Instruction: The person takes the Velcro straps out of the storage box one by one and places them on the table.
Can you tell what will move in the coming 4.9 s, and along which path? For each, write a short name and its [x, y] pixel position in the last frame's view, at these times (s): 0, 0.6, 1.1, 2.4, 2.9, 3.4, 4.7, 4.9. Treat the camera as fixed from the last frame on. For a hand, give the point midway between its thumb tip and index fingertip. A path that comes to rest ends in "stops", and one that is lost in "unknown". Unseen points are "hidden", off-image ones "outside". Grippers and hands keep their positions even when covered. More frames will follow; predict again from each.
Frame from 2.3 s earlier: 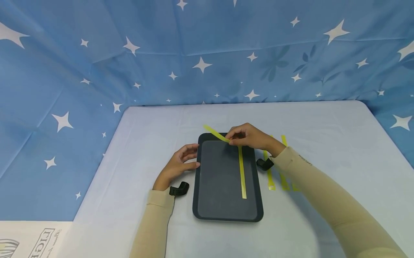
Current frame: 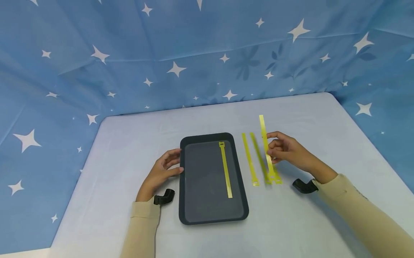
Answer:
yellow Velcro strap: [266, 147] [277, 149] [282, 153] [279, 155] stops
right hand: [270, 146] [281, 147] [286, 150] [283, 153] [286, 151] [284, 144] [255, 146] [249, 147]

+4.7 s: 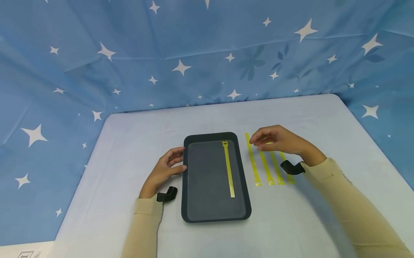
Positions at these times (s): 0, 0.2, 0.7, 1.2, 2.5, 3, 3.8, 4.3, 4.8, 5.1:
yellow Velcro strap: [228, 168] [228, 168] [228, 168] [228, 168] [228, 170] [224, 170] [214, 156] [219, 147] [231, 150] [237, 149]
right hand: [259, 147] [253, 147] [243, 149] [235, 154] [228, 161] [227, 162] [219, 155] [222, 151] [231, 148] [239, 146]

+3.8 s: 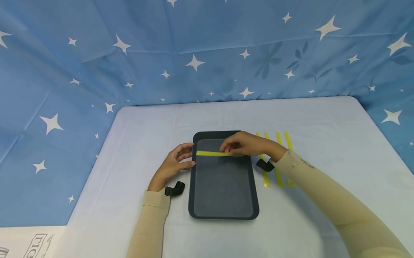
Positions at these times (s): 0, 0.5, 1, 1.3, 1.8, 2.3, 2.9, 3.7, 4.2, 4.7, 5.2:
yellow Velcro strap: [223, 154] [229, 146] [241, 149] [248, 149] [259, 145] [272, 144] [294, 142] [307, 145] [309, 150] [308, 155] [306, 157]
right hand: [228, 154] [233, 150] [242, 147] [250, 145] [262, 141] [275, 140] [297, 137] [311, 141] [311, 146] [309, 149] [307, 152]

